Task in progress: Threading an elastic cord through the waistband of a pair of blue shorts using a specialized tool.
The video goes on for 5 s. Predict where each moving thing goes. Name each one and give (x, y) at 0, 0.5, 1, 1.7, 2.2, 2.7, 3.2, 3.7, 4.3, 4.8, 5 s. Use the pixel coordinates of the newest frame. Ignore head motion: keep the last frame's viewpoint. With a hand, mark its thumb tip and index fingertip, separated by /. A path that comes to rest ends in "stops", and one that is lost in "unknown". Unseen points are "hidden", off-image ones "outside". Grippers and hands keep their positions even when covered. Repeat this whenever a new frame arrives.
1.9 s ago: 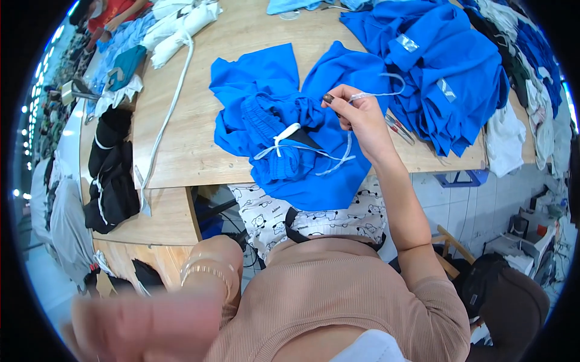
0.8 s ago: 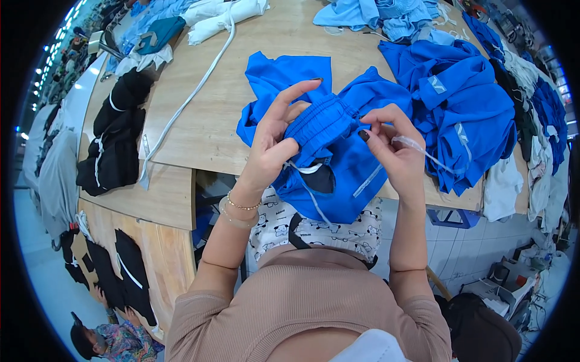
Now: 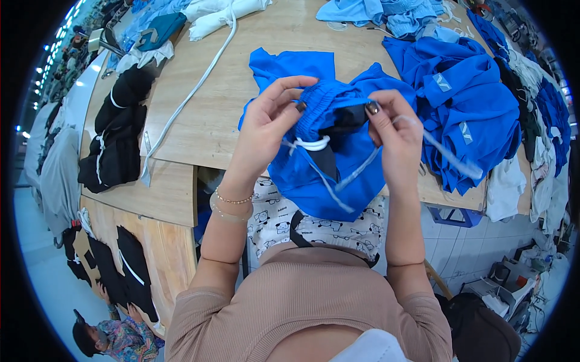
blue shorts with white drawstring: (326, 131) (332, 138) (331, 135) (328, 131) (331, 133) (329, 129) (336, 127) (338, 128) (333, 128) (334, 125) (324, 124)
thin pale blue cord: (404, 120) (401, 80) (394, 74) (408, 145) (395, 95) (392, 195) (407, 121) (404, 117) (399, 125) (392, 101) (352, 85)
left hand: (297, 112)/(313, 82) (330, 136)/(313, 133) (331, 143)/(325, 135) (303, 118)/(325, 84) (306, 131)/(331, 94) (316, 129)/(327, 99) (363, 148)/(361, 83) (356, 151)/(361, 139) (347, 154)/(356, 151) (372, 168)/(363, 96) (375, 166)/(363, 102)
right hand: (366, 110)/(364, 111) (360, 78)/(360, 91) (363, 79)/(360, 89) (466, 116)/(416, 129) (353, 109)/(353, 104) (348, 123)/(347, 110) (370, 113)/(364, 104) (367, 109)/(360, 102) (371, 113)/(364, 110) (415, 99)/(412, 99) (380, 117)/(378, 114)

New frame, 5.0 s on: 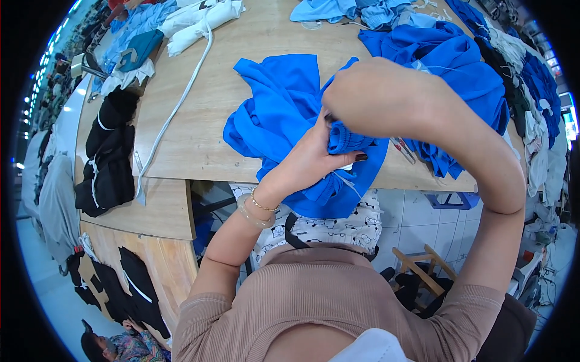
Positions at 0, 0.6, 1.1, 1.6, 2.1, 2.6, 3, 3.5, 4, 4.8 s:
blue shorts with white drawstring: (306, 125) (289, 136) (321, 131) (313, 95) (300, 123) (315, 122) (310, 128) (304, 131) (313, 132) (316, 136)
thin pale blue cord: (328, 83) (323, 101) (317, 117) (356, 116) (356, 109) (342, 105) (331, 105) (336, 122) (331, 113) (329, 106)
left hand: (361, 161)/(342, 99) (353, 161)/(353, 143) (350, 152)/(319, 91) (339, 141)/(334, 123) (311, 117)/(315, 117) (330, 147)/(334, 138) (321, 138)/(317, 125) (312, 128)/(310, 119) (324, 137)/(321, 127) (307, 105)/(318, 94)
right hand: (359, 112)/(357, 109) (333, 126)/(340, 118) (333, 100)/(337, 94) (307, 169)/(301, 162) (365, 152)/(335, 131) (350, 118)/(335, 119) (340, 107)/(332, 99) (348, 113)/(340, 112) (340, 113)/(344, 109) (334, 99)/(338, 95)

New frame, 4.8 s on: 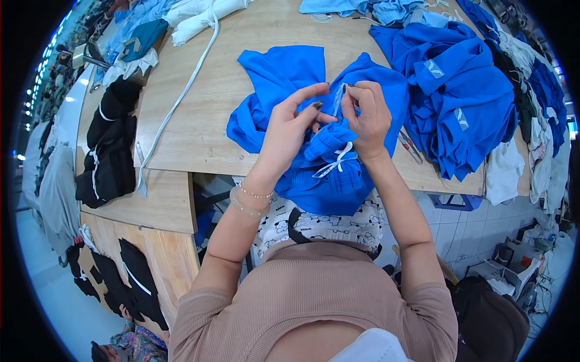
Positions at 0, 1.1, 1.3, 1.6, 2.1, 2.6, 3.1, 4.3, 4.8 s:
thin pale blue cord: (338, 101) (338, 155) (347, 160) (365, 146) (362, 139) (353, 141) (348, 137) (372, 147) (361, 127)
left hand: (316, 100)/(327, 89) (280, 119)/(282, 131) (329, 141)/(330, 153) (347, 149)/(349, 164) (330, 140)/(332, 155) (326, 141)/(327, 158) (326, 136)/(326, 152) (356, 142)/(360, 152) (347, 147)/(352, 149)
right hand: (343, 95)/(348, 91) (427, 127)/(419, 146) (408, 135)/(401, 152) (497, 120)/(477, 114) (490, 192)/(482, 187) (496, 201)/(476, 195) (464, 222)/(479, 179) (369, 143)/(359, 128) (358, 157)/(353, 153)

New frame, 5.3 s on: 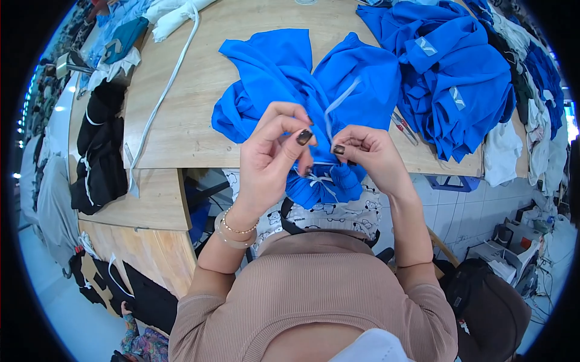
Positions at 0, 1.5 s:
thin pale blue cord: (328, 122) (347, 136)
left hand: (300, 130)/(307, 135) (322, 151)/(324, 146)

